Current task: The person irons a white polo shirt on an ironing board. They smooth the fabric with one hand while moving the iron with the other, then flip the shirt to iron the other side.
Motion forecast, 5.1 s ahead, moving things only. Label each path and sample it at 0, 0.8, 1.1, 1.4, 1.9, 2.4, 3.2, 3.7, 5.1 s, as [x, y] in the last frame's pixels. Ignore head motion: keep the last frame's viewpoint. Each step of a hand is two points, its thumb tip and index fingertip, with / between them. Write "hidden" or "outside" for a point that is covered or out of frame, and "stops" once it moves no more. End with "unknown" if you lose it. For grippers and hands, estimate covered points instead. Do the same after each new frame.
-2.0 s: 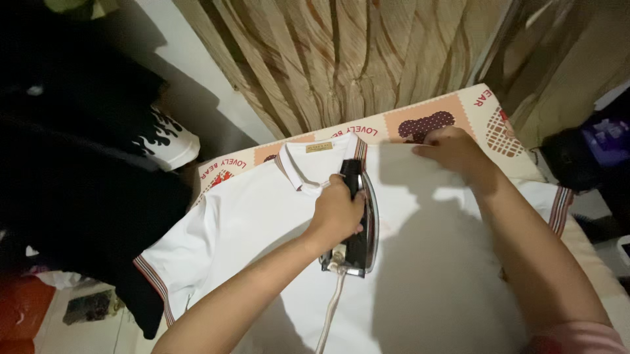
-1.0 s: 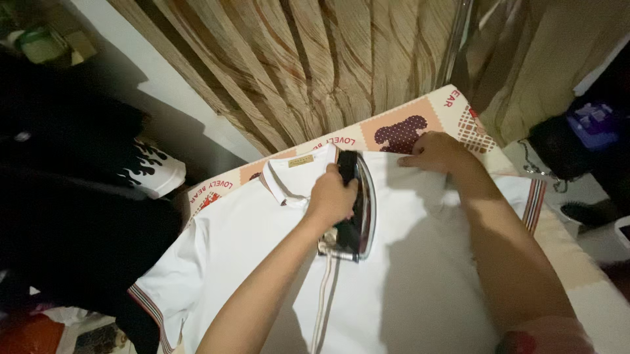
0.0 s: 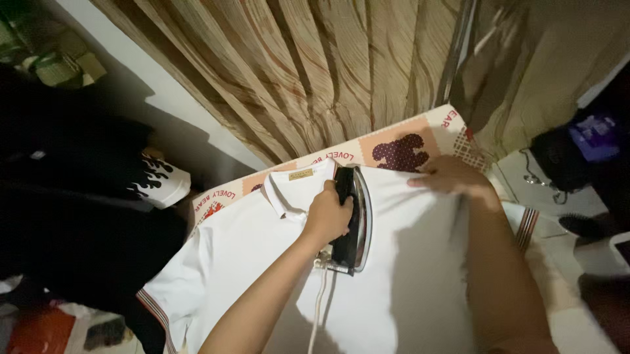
black and chrome clothes iron: [348, 221] [350, 222] [352, 221] [350, 221] [350, 222] [351, 220] [356, 217] [349, 211] [378, 221]
left hand: [350, 198]/[338, 194] [351, 203]/[339, 194] [356, 200]/[342, 192] [353, 198]/[340, 193] [351, 198]/[338, 188] [352, 201]/[338, 188] [360, 195]/[348, 189] [349, 187]/[337, 184] [380, 201]/[372, 188]
right hand: [414, 184]/[424, 184] [424, 210]/[432, 191] [476, 208]/[477, 202] [501, 242]/[495, 226] [388, 218]/[385, 194] [389, 200]/[386, 175] [409, 187]/[411, 162] [409, 188]/[411, 161] [426, 177]/[430, 154]

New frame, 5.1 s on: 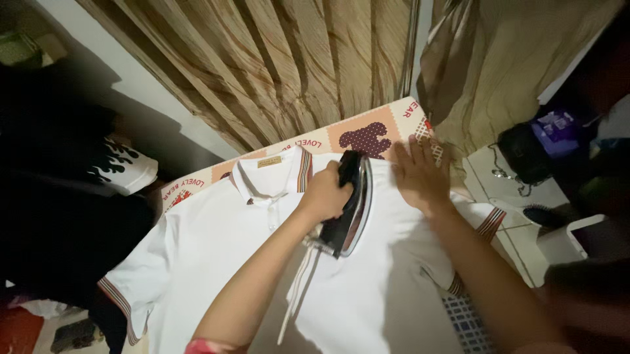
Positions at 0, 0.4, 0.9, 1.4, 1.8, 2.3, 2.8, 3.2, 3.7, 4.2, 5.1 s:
black and chrome clothes iron: [346, 206] [346, 231] [365, 194] [338, 248] [329, 199] [322, 245] [346, 212] [321, 201] [357, 197] [361, 223] [352, 240]
left hand: [349, 185]/[341, 174] [349, 211]/[340, 200] [369, 173]/[357, 162] [341, 224]/[327, 218] [328, 172]/[315, 170] [321, 221]/[308, 219] [349, 193]/[338, 181] [320, 179]/[308, 175] [360, 176]/[349, 168] [363, 202]/[350, 189] [353, 217]/[340, 208]
right hand: [395, 164]/[399, 142] [398, 165]/[402, 143] [404, 163]/[405, 145] [410, 155]/[411, 141] stops

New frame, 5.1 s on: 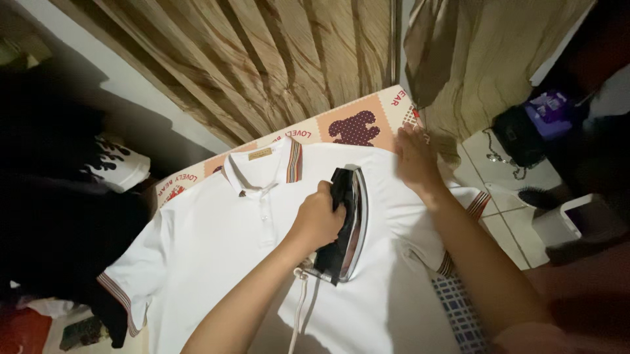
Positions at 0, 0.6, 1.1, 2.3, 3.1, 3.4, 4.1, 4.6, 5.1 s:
black and chrome clothes iron: [341, 226] [326, 208] [324, 248] [344, 190] [359, 171] [355, 205] [341, 238] [325, 250] [304, 259]
white polo shirt with striped trim: [291, 265] [291, 265] [291, 265] [308, 248] [300, 250] [299, 250] [285, 275] stops
left hand: [341, 204]/[329, 196] [321, 187]/[312, 182] [313, 201]/[312, 209] [307, 143]/[300, 142] [301, 137]/[296, 137] [308, 138]/[300, 142] [279, 179]/[271, 164] [266, 230]/[252, 207] [248, 257]/[231, 234]
right hand: [400, 146]/[400, 133] [397, 146]/[399, 131] [352, 182]/[363, 191] [322, 157]/[341, 163] [342, 136]/[358, 147] [330, 179]/[348, 180] [305, 238]/[341, 224] [296, 269]/[324, 237] [269, 276]/[299, 249]

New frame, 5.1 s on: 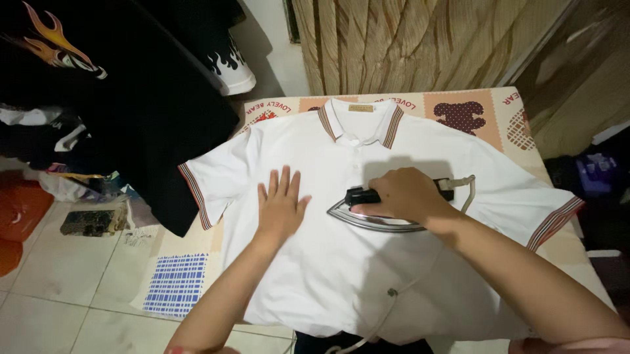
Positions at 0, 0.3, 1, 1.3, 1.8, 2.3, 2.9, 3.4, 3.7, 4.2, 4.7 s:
black and chrome clothes iron: [390, 206] [392, 213] [344, 221] [318, 216] [294, 202] [371, 226] [414, 180] [441, 243] [448, 228] [429, 152] [422, 162]
white polo shirt with striped trim: [366, 219] [366, 219] [353, 226] [345, 230] [343, 213] [364, 205] [352, 200] stops
left hand: [309, 197]/[296, 172] [297, 225]/[276, 196] [232, 203]/[221, 207] [225, 208]/[216, 215] [226, 219]/[220, 223] [227, 237]/[221, 238] [247, 220]/[221, 207] [319, 183]/[305, 157] [354, 186]/[350, 157] [353, 190]/[351, 162] [349, 189]/[345, 160]
right hand: [354, 211]/[380, 198] [358, 219]/[387, 204] [303, 213]/[339, 207] [279, 213]/[311, 199] [256, 204]/[287, 194] [334, 250]/[358, 233] [378, 185]/[405, 180] [399, 264]/[419, 247] [408, 227]/[431, 218] [404, 115]/[429, 133] [407, 123]/[425, 146]

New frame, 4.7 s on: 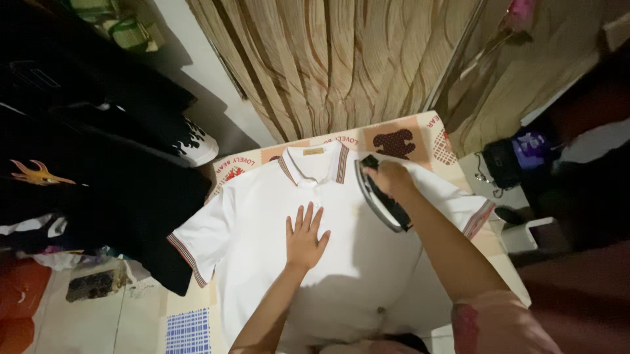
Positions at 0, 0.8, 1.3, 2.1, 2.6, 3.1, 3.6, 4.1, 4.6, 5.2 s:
black and chrome clothes iron: [384, 196] [378, 189] [377, 233] [368, 232] [350, 227] [351, 228] [343, 232] [347, 231] stops
left hand: [328, 232]/[320, 209] [326, 232]/[310, 211] [325, 234]/[309, 214] [323, 245]/[300, 225] [316, 248]/[292, 231] stops
right hand: [365, 167]/[384, 182] [359, 165]/[378, 171] [353, 219]/[370, 217] [349, 221]/[368, 217] [328, 223]/[345, 213] [323, 225]/[346, 218] [314, 228]/[340, 221] [316, 228]/[344, 220] [315, 227]/[341, 221] [316, 233]/[342, 224]

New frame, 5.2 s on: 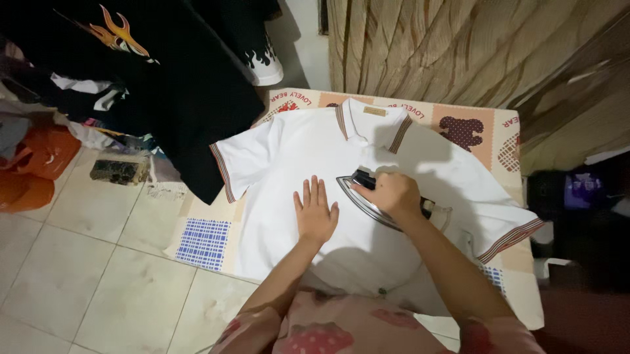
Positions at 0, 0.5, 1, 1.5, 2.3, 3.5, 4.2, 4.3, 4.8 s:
black and chrome clothes iron: [382, 201] [390, 218] [349, 212] [363, 219] [411, 195] [420, 194] [425, 170] [426, 160] [415, 193]
left hand: [334, 205]/[318, 182] [332, 205]/[315, 183] [296, 214]/[281, 195] [295, 212]/[279, 191] [341, 195]/[326, 170] [332, 180]/[322, 156] [317, 168]/[304, 149] stops
right hand: [351, 188]/[377, 189] [363, 203]/[390, 207] [321, 204]/[354, 209] [333, 211]/[362, 216] [397, 166]/[414, 178] [412, 162]/[422, 175] [424, 137]/[426, 154] [426, 125]/[428, 142] [408, 158]/[417, 177]

